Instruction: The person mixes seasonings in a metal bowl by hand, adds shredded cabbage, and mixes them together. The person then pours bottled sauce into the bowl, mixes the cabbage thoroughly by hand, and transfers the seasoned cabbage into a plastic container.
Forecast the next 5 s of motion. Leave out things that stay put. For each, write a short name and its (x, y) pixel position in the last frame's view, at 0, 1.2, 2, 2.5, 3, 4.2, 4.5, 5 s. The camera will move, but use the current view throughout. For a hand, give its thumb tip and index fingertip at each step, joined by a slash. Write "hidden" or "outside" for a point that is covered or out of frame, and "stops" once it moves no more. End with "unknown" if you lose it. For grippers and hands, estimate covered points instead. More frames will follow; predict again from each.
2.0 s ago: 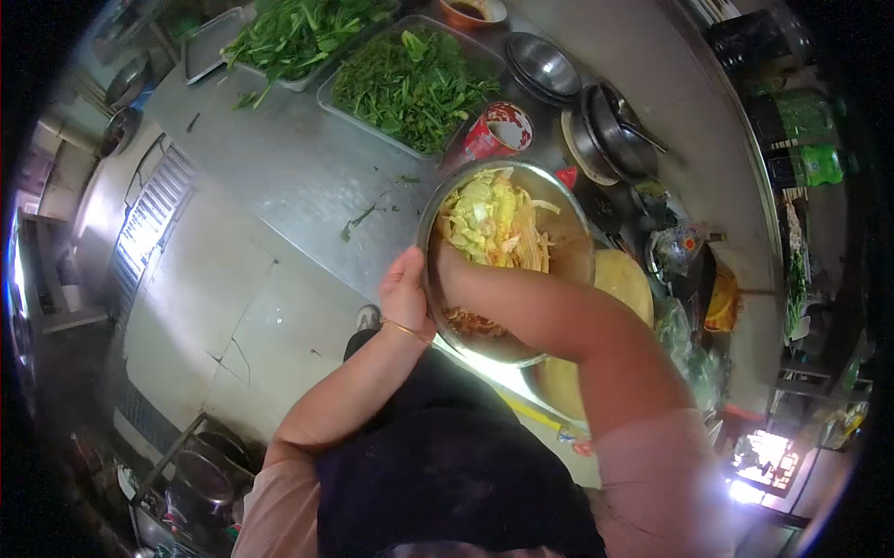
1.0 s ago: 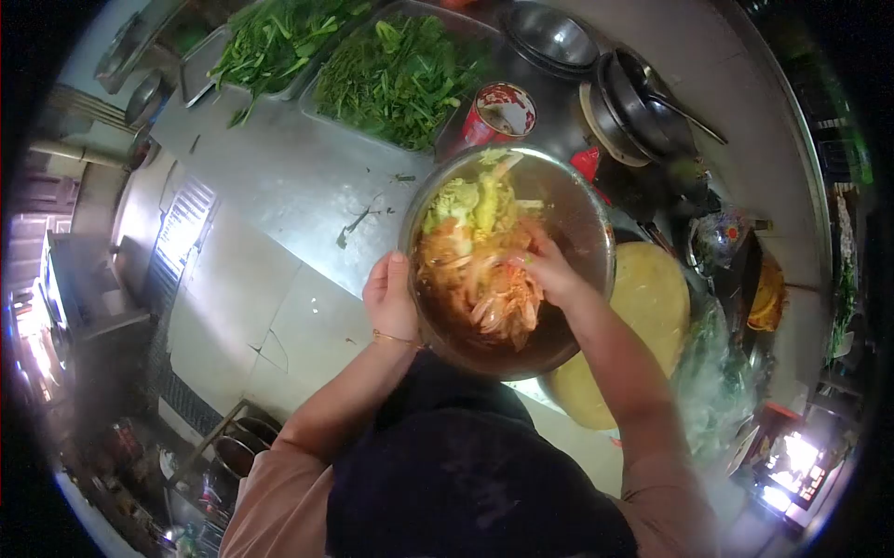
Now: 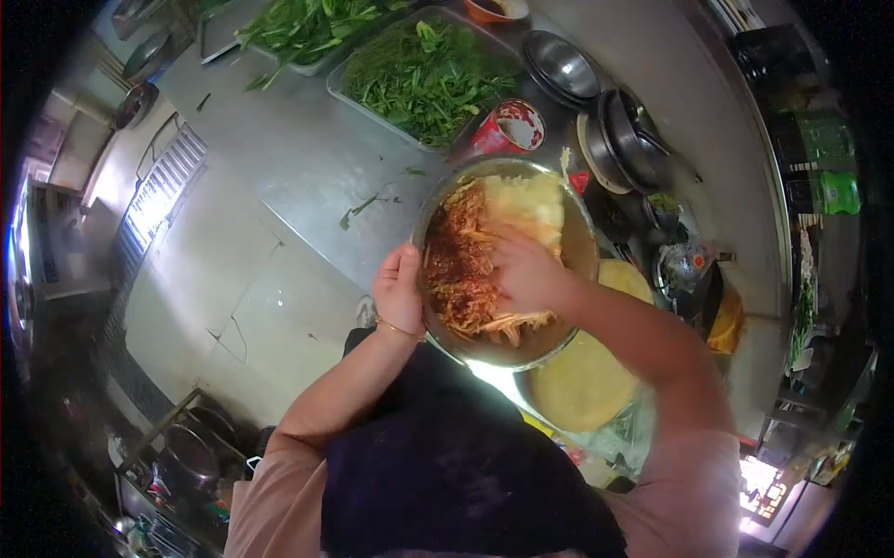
left hand: (408, 248)/(421, 243) (407, 245)/(417, 243) (409, 244)/(421, 242) (409, 242)/(420, 242) (406, 239)/(414, 239) (408, 235)/(418, 234) (411, 231)/(422, 230) (412, 228)/(421, 229)
right hand: (509, 300)/(499, 278) (467, 293)/(459, 277) (533, 259)/(532, 234) (504, 231)/(513, 202) (464, 271)/(461, 251) (469, 289)/(451, 258) (499, 242)/(507, 204) (503, 251)/(502, 238)

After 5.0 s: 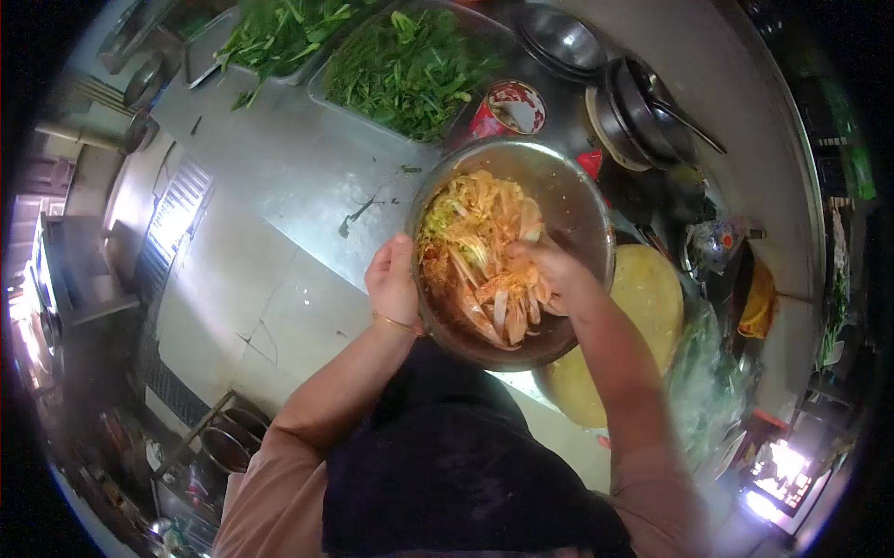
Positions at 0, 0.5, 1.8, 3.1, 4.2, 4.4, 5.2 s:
seasoned shredded cabbage: (486, 257) (498, 236) (492, 249) (506, 246) (497, 256) (496, 261) (493, 251)
right hand: (509, 246)/(511, 230) (468, 317)/(459, 300) (539, 268)/(539, 217) (466, 285)/(475, 258) (521, 248)/(523, 216) (460, 215)/(470, 207) (483, 291)/(480, 254)

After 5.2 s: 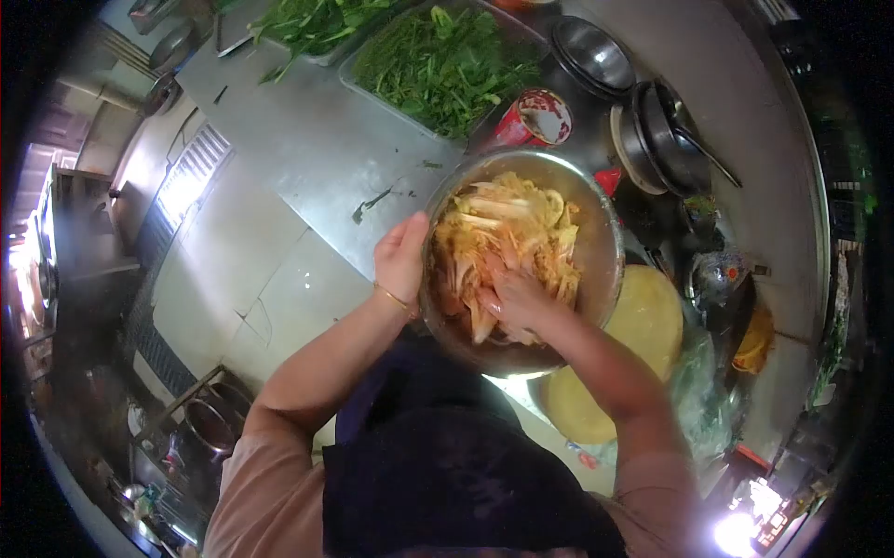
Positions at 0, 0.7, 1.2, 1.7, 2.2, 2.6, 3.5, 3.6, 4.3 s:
left hand: (419, 214)/(433, 216) (423, 210)/(437, 212) (424, 208)/(437, 211) (437, 208)/(443, 204) stops
right hand: (490, 293)/(491, 257) (506, 317)/(509, 293) (496, 335)/(506, 264) (471, 234)/(487, 220) (493, 314)/(508, 270) (495, 292)/(508, 237) (554, 236)/(569, 215) (527, 224)/(552, 204) (489, 217)/(493, 212)

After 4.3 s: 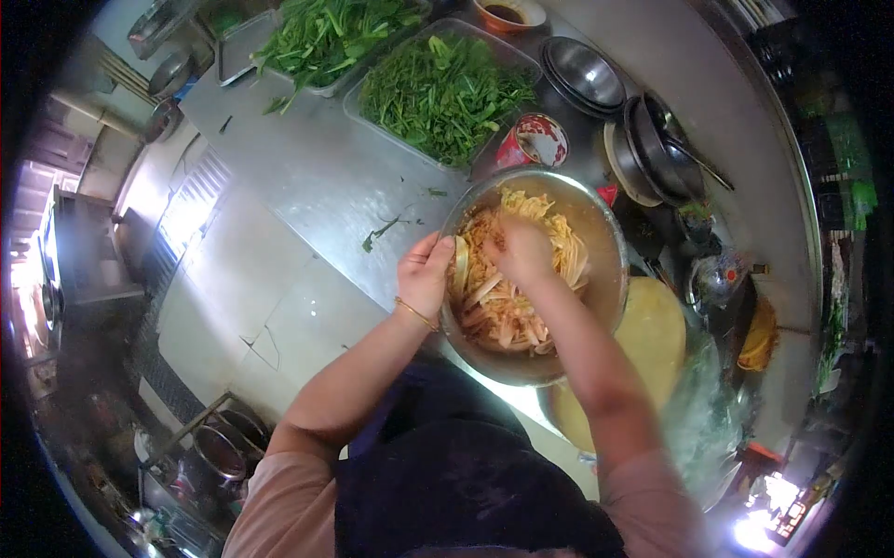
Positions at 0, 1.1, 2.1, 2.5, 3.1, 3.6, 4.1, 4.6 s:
right hand: (494, 241)/(498, 236) outside/(625, 545) (514, 258)/(524, 248) (552, 255)/(567, 228) (541, 340)/(534, 295) (518, 333)/(506, 281) (458, 284)/(465, 279) (543, 333)/(524, 315)

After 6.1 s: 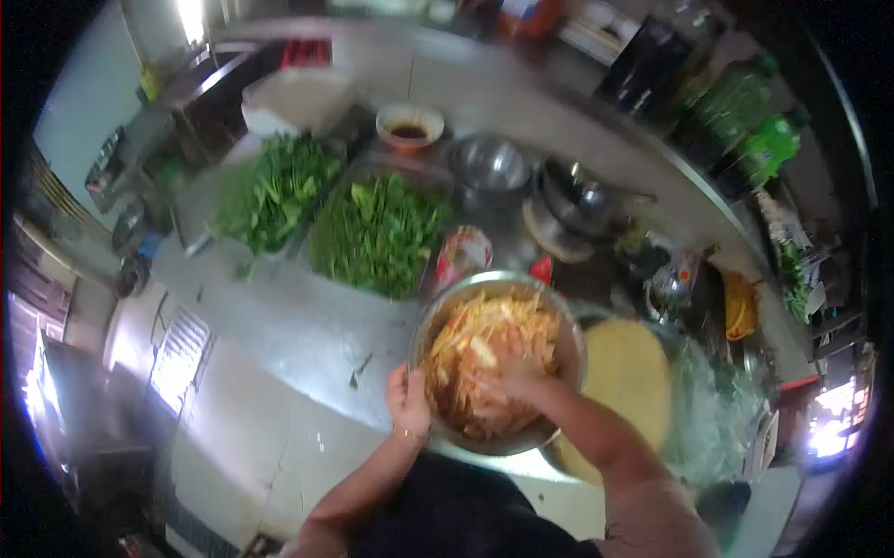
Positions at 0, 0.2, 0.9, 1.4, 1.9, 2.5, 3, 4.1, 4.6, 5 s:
seasoned shredded cabbage: (490, 360) (494, 365) (510, 400) (504, 358) stops
clear plastic tray: (303, 96) (303, 96) (303, 96) (303, 96) (303, 96) (303, 96) (302, 107) (400, 135) stops
left hand: (416, 373)/(414, 361) (418, 383)/(414, 369) (395, 444)/(395, 441) (333, 546)/(327, 537) (210, 460)/(209, 457) (227, 121)/(234, 127) (277, 96)/(273, 100) (272, 102)/(272, 102) (270, 105)/(272, 108) (276, 84)/(275, 99)
right hand: (478, 377)/(495, 334) (491, 385)/(500, 355) (541, 386)/(542, 382) (535, 359)/(544, 358) (530, 338)/(520, 344) (524, 365)/(528, 353) (361, 414)/(344, 424) (522, 383)/(503, 381) (480, 395)/(494, 392) (429, 389)/(414, 388)

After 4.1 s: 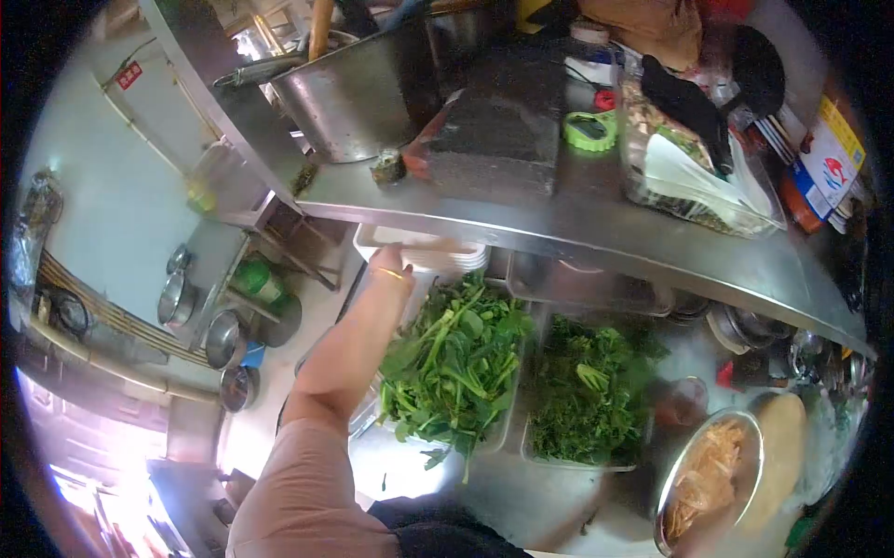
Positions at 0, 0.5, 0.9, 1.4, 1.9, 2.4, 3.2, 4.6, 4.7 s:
large metal mixing bowl: (710, 481) (710, 481) (710, 481) (710, 481) (710, 481) (707, 482) (697, 484) (755, 469) (762, 473)
seasoned shredded cabbage: (705, 477) (705, 477) (705, 477) (705, 477) (705, 477) (699, 479) (694, 481) (750, 465) (755, 467)
white plastic container: (422, 240) (425, 239) (423, 218) (331, 194) (197, 222) (191, 344) (573, 535) (692, 496) (689, 494)
left hand: (405, 243)/(403, 241) (393, 235)/(393, 236) (394, 208)/(396, 225) (296, 240)/(297, 229) (170, 288)/(164, 284) (161, 411)/(177, 399) outside/(539, 552) (675, 538)/(681, 520) (668, 531)/(669, 512)
right hand: (730, 510)/(715, 508) (708, 534)/(711, 521) (682, 551)/(668, 551) (649, 551)/(637, 554) (667, 505)/(653, 511) (727, 489)/(729, 487) (744, 514)/(747, 509) (793, 496)/(790, 495) (794, 498)/(795, 494)

